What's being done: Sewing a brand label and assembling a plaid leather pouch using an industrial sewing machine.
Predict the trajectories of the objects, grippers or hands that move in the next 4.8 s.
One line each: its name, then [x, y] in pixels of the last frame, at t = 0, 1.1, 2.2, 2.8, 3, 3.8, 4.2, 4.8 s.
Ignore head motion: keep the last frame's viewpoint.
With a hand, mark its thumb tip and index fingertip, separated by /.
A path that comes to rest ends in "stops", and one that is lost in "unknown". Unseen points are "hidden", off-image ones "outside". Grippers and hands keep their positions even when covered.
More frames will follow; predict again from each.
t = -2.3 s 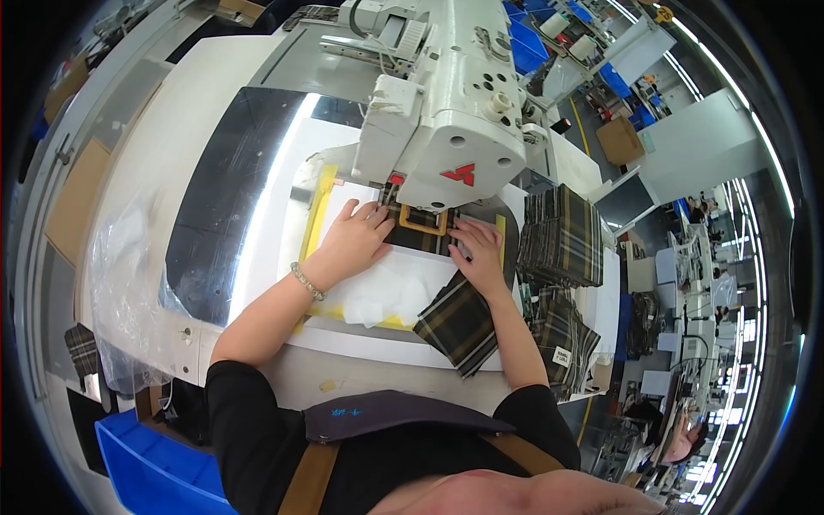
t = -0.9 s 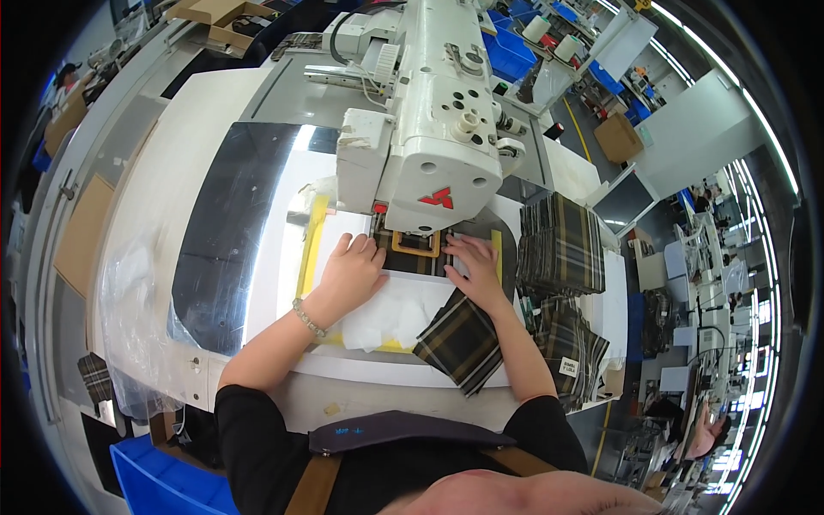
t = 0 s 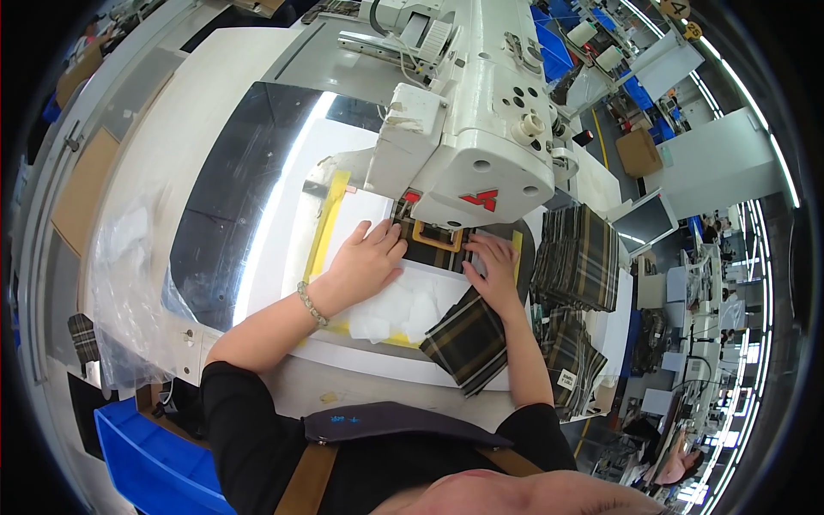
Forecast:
left hand: [396, 269]/[399, 243] [391, 271]/[394, 247] [384, 268]/[396, 240] [391, 265]/[400, 237] [390, 265]/[400, 237] [377, 254]/[390, 229] [371, 246]/[380, 223] [374, 254]/[389, 229]
right hand: [465, 266]/[467, 248] [464, 266]/[467, 251] [456, 267]/[462, 258] [460, 265]/[461, 251] [462, 265]/[463, 252] [634, 417]/[635, 413] [580, 389]/[603, 382] [572, 407]/[576, 408]

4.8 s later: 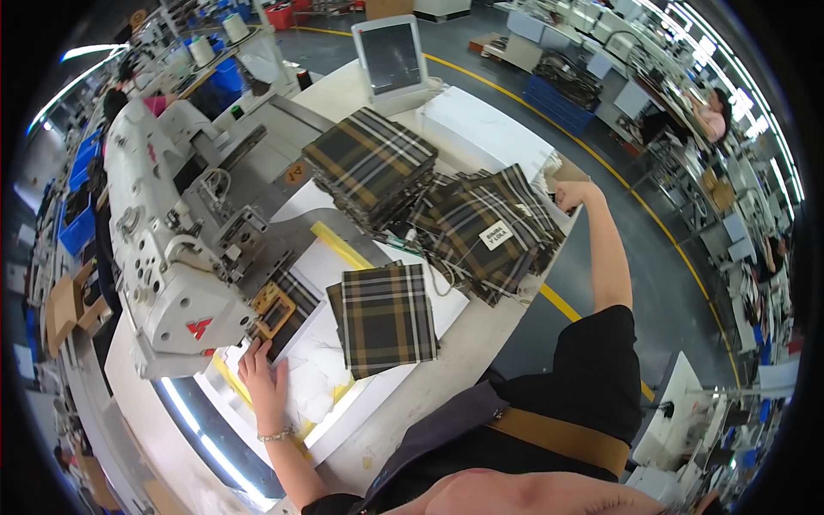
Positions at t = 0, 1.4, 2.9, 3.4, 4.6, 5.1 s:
small cream brand label with black lettering: hidden [289, 350] [303, 363] [303, 360] [293, 361] [288, 360]
left hand: [282, 364]/[267, 344] [290, 369]/[281, 356] [293, 375]/[291, 373] [294, 375]/[292, 371] [289, 373]/[287, 378] [288, 371]/[285, 374]
right hand: [561, 213]/[565, 208] [301, 350]/[296, 345] [311, 354]/[291, 353] [311, 354]/[294, 355] [301, 354]/[292, 356] [300, 351]/[292, 355]

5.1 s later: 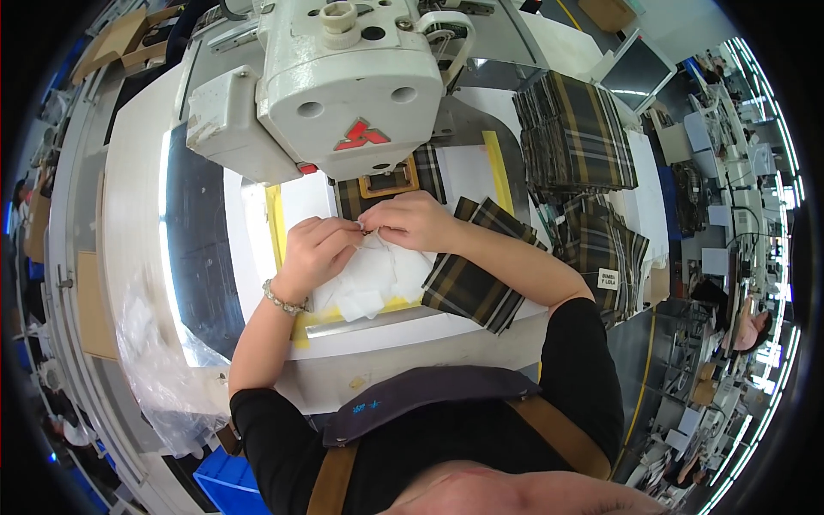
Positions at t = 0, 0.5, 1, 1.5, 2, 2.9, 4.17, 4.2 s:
small cream brand label with black lettering: [364, 229] [370, 236] [381, 203] [386, 199] [381, 193] [379, 192] hidden hidden
left hand: [354, 240]/[354, 242] [356, 242]/[355, 244] [372, 228]/[384, 221] [372, 223]/[393, 208] [369, 211]/[378, 206] [371, 217]/[383, 203] stops
right hand: [380, 229]/[372, 227] [391, 241]/[382, 238] [399, 211]/[391, 205] [399, 205]/[391, 195] [401, 202]/[389, 196] [404, 199]/[391, 192] stops

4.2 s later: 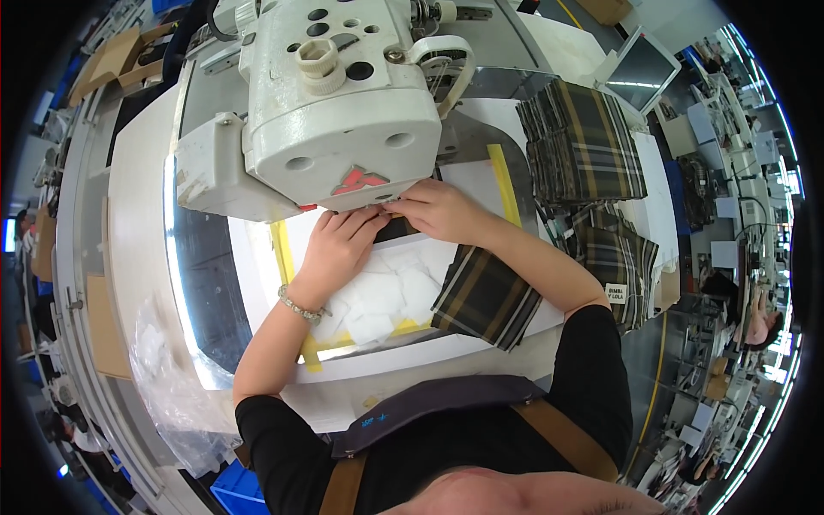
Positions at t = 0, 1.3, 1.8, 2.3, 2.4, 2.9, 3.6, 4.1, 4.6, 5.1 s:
left hand: [371, 236]/[384, 219] [362, 237]/[382, 213] [361, 236]/[384, 217] [358, 237]/[375, 213] [358, 236]/[375, 212] [379, 244]/[391, 220] [380, 243]/[391, 217] [361, 238]/[347, 209] [362, 238]/[353, 204] [362, 239]/[353, 205]
right hand: [407, 216]/[391, 207] [407, 222]/[395, 212] [408, 224]/[396, 210] [411, 227]/[404, 220] [410, 228]/[402, 219] [405, 223]/[402, 214] [411, 216]/[406, 209] [400, 223]/[380, 211] [392, 230]/[385, 200] [392, 227]/[383, 210]

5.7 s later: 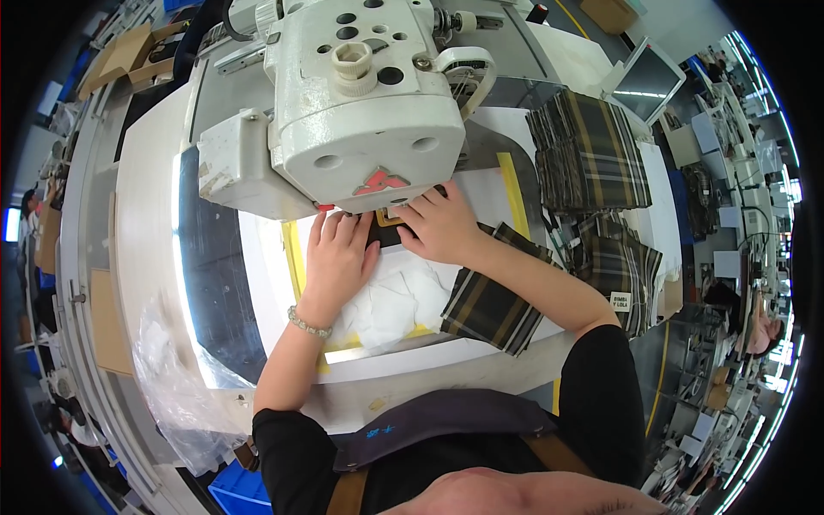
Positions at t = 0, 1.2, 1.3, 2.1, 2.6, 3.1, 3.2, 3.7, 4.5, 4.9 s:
right hand: [405, 226]/[399, 208] [411, 227]/[399, 212] [413, 231]/[399, 216] [424, 233]/[406, 219] [423, 232]/[404, 214] [419, 231]/[404, 213] [420, 230]/[404, 213] [420, 229]/[403, 213] [412, 223]/[403, 213] [413, 219]/[409, 213]

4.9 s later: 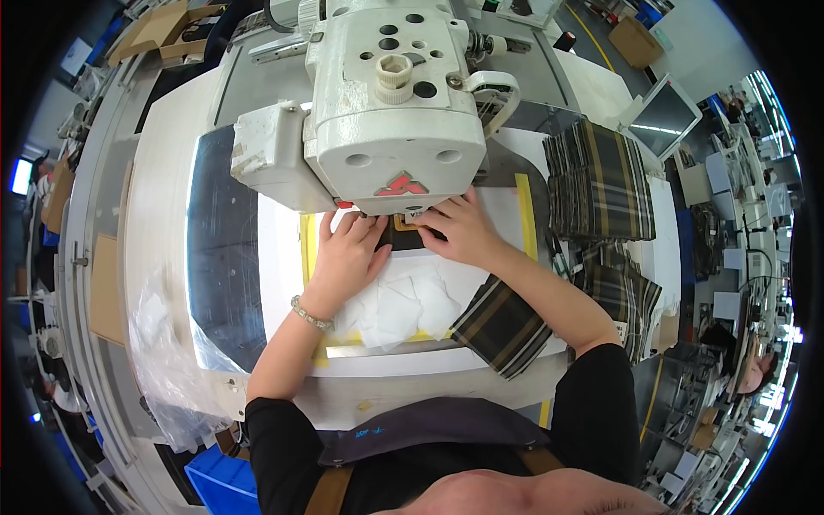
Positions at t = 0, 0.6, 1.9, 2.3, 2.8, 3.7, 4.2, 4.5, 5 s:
small cream brand label with black lettering: [415, 215] [416, 218] [404, 208] [397, 209] [397, 209] [402, 218] [402, 220] stops
left hand: [385, 248]/[383, 218] [385, 248]/[385, 220] [378, 238]/[380, 212] [362, 240]/[365, 214] [355, 236]/[358, 214] [410, 263]/[411, 249] [406, 265]/[405, 257] [404, 279]/[408, 274] [392, 263]/[389, 265]
right hand: [424, 228]/[421, 222] [424, 231]/[424, 224] [427, 208]/[432, 206] [412, 245]/[425, 246] [428, 251]/[442, 253] [425, 247]/[422, 239] [418, 245]/[415, 236] stops

